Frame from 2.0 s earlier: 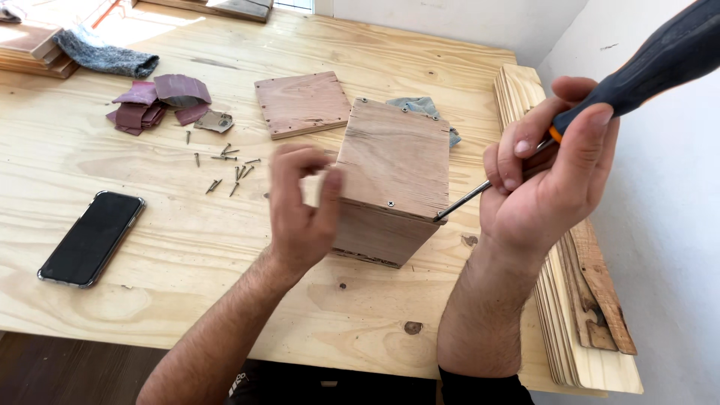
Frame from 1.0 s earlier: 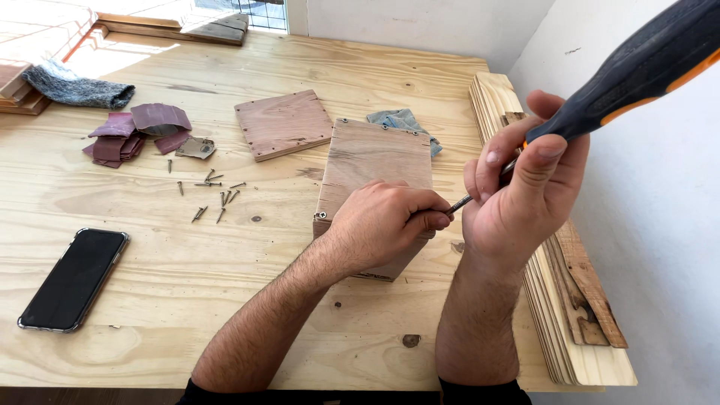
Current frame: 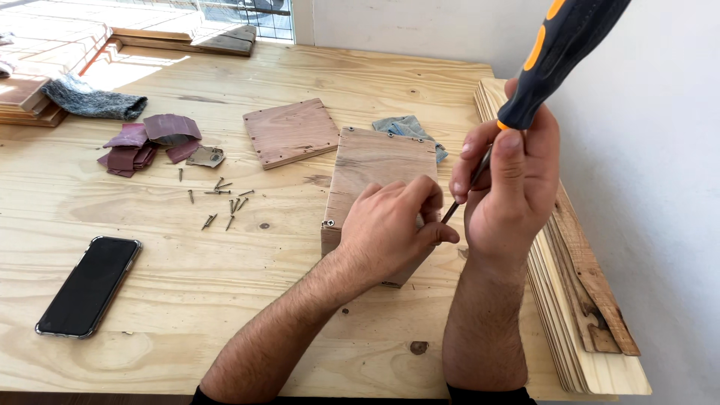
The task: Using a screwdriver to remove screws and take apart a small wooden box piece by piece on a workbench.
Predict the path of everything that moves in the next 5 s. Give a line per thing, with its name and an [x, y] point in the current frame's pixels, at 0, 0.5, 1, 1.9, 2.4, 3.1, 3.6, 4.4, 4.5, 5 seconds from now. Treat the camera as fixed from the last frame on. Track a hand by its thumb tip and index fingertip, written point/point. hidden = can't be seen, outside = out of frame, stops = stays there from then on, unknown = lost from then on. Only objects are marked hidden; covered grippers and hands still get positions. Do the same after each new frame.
black and orange screwdriver: [506, 124] [520, 131] [547, 155] [548, 160] [492, 155] [489, 151] [474, 145] [407, 122] [405, 128] [414, 134]
small metal screw: [439, 227] [441, 227] [436, 230] hidden hidden [211, 225] stops
left hand: [456, 234]/[425, 215] [439, 227]/[452, 202] [448, 239]/[440, 231] [286, 156]/[283, 161] [252, 175]/[252, 176] [405, 227]/[413, 215] [399, 221]/[410, 219] [399, 221]/[391, 217] stops
right hand: [519, 132]/[510, 87] [510, 136]/[508, 92] [496, 134]/[493, 101] [555, 144]/[489, 123] [530, 157]/[491, 117] [522, 152]/[508, 121] [494, 144]/[495, 127] [436, 135]/[420, 108] [429, 123]/[423, 116] [453, 125]/[396, 112]

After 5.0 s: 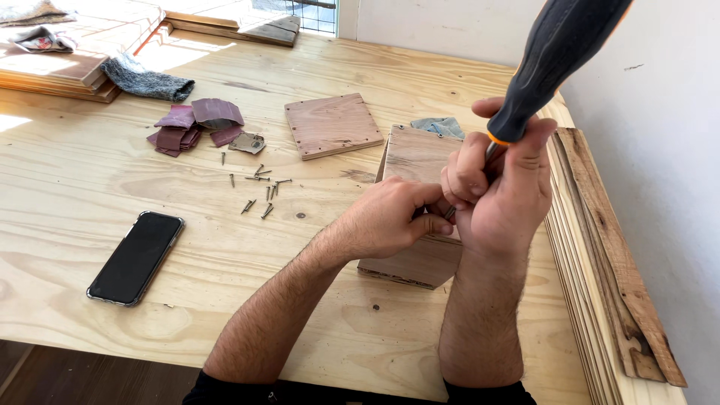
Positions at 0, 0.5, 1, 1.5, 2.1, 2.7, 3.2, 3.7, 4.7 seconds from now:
black and orange screwdriver: [499, 137] [497, 132] [494, 139] [496, 132] [506, 140] [503, 137] [508, 122] [503, 116] [505, 113]
left hand: [449, 227]/[439, 216] [453, 229]/[437, 220] [445, 220]/[452, 228] [453, 225]/[440, 215] [451, 227]/[445, 217] [445, 227]/[438, 212] [451, 228]/[439, 214] [452, 234]/[445, 209] [453, 239]/[433, 209]
right hand: [550, 130]/[479, 113] [528, 132]/[495, 107] [534, 138]/[485, 121] [531, 140]/[501, 106] [542, 133]/[492, 113] [543, 137]/[500, 118] [543, 132]/[502, 90] [506, 127]/[507, 90] [497, 133]/[502, 95]

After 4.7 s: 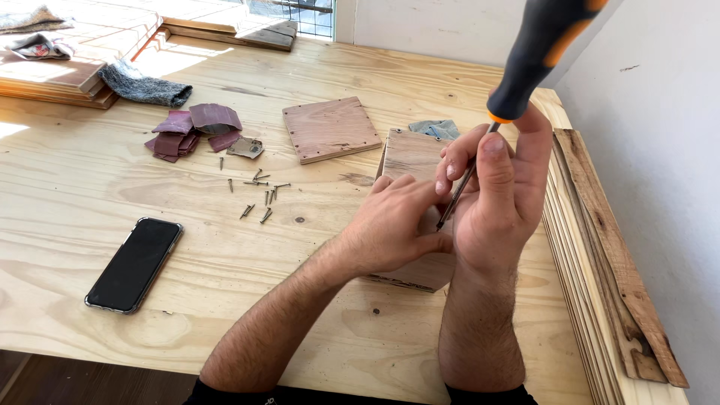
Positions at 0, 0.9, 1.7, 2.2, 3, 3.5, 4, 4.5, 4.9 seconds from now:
black and orange screwdriver: [501, 117] [622, 139] [474, 113] [472, 114] [451, 119] [426, 134] [414, 142] [434, 161] [420, 144]
small metal screw: [438, 230] [441, 214] [257, 182] [289, 193] stops
left hand: [451, 242]/[431, 212] [449, 229]/[446, 213] [257, 190]/[262, 183] [233, 274]/[225, 257] [346, 169]/[345, 174] [391, 219]/[393, 224] [389, 221]/[391, 228] [390, 233]/[399, 221] [388, 221]/[394, 228]
right hand: [493, 137]/[497, 99] [608, 152]/[585, 111] [469, 127]/[457, 111] [465, 126]/[455, 113] [446, 131]/[435, 113] [421, 146]/[416, 121] [398, 154]/[426, 117] [409, 142]/[389, 136] [406, 151]/[410, 124]

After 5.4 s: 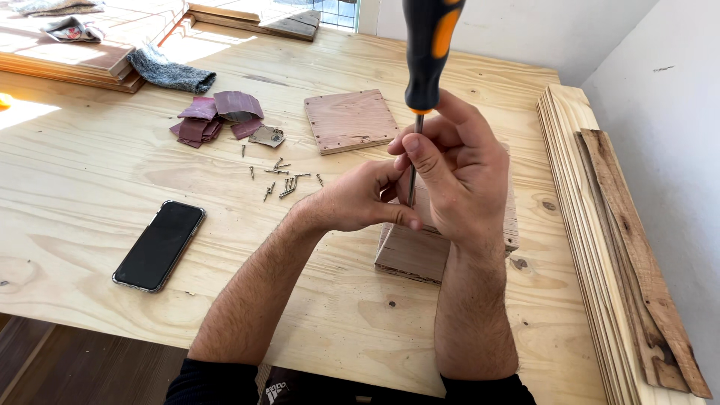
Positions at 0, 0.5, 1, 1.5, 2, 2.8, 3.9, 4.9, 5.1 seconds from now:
black and orange screwdriver: [420, 109] [412, 111] [417, 119] [432, 117] [480, 99] [485, 103] [507, 99] [520, 102] [530, 105]
small metal screw: [409, 214] [405, 216] [405, 217] [405, 216] [407, 213] hidden hidden [289, 183] [289, 183]
small metal screw: hidden hidden hidden hidden hidden hidden hidden [425, 125] [398, 129]
left hand: [419, 225]/[399, 203] [415, 211]/[398, 210] [406, 223]/[395, 209] [406, 220]/[400, 206] [412, 210]/[398, 213] [423, 219]/[415, 218] [378, 167]/[350, 182] [416, 161]/[417, 157] [386, 161]/[385, 165]
right hand: [409, 138]/[428, 89] [405, 140]/[413, 97] [408, 139]/[406, 112] [420, 137]/[412, 118] [477, 116]/[459, 97] [482, 121]/[463, 101] [503, 116]/[482, 98] [522, 111]/[494, 111] [530, 115]/[499, 113]

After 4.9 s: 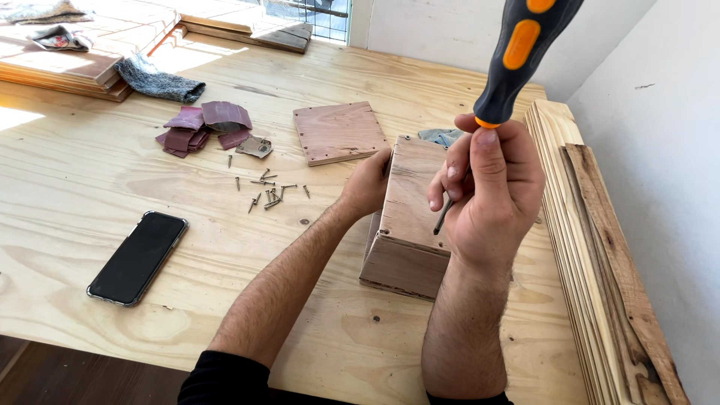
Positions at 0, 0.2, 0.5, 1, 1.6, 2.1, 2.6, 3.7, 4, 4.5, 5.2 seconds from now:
black and orange screwdriver: [487, 121] [496, 124] [500, 135] [516, 131] [522, 128] [478, 138] [473, 140] [447, 129] [431, 130] [437, 124] [453, 146]
small wooden box: [428, 217] [414, 213] [369, 206] [392, 222] [403, 203] stops
small metal screw: hidden [419, 143] [329, 148] [345, 208] [415, 221] [393, 229] [393, 229] hidden hidden hidden hidden
small metal screw: [407, 138] [380, 143] [304, 172] [364, 249] hidden hidden hidden [420, 229] stops
left hand: [399, 174]/[400, 170] [369, 173]/[368, 178] [322, 200]/[304, 206] [350, 249]/[313, 193] [395, 256]/[362, 235] [388, 198]/[396, 189] [405, 207]/[407, 228] [414, 234]/[379, 211] [394, 225]/[399, 222] [407, 235]/[376, 216] [399, 235]/[397, 226]
right hand: [489, 130]/[464, 130] [497, 135]/[468, 131] [502, 147]/[472, 140] [514, 143]/[482, 135] [516, 136]/[526, 118] [498, 139]/[492, 91] [467, 135]/[510, 105] [460, 136]/[457, 80] [430, 141]/[432, 97] [412, 140]/[423, 91] [400, 143]/[405, 106]

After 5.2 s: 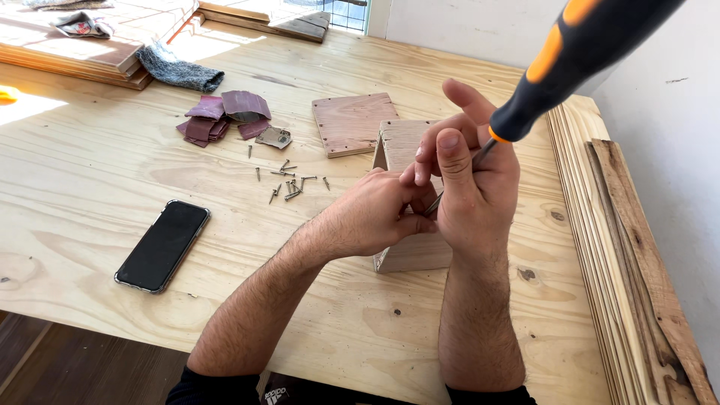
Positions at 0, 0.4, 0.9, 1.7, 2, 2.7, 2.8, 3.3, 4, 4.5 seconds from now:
black and orange screwdriver: [501, 135] [463, 102] [576, 104] [557, 103] [539, 115] [560, 114] [558, 114] [561, 117] [545, 116] [531, 118]
small metal screw: hidden [421, 217] [428, 212] [336, 184] [315, 177] [327, 181] stops
small metal screw: [456, 220] [456, 220] [456, 220] [456, 220] [456, 220] [476, 206] [476, 206] [475, 207] [473, 207] [466, 215]
left hand: [429, 226]/[427, 217] [431, 230]/[409, 220] [442, 223]/[409, 209] [356, 143]/[356, 146] [309, 170]/[318, 174] [479, 214]/[481, 198] [476, 209]/[474, 208] [470, 206]/[478, 205] [478, 211]/[479, 208] [484, 223]/[475, 177]
right hand: [448, 130]/[449, 93] [450, 131]/[441, 98] [545, 123]/[567, 66] [559, 112]/[537, 76] [553, 109]/[545, 70] [574, 111]/[585, 66] [566, 109]/[585, 67] [550, 110]/[577, 79] [551, 117]/[542, 74] [557, 120]/[557, 78]

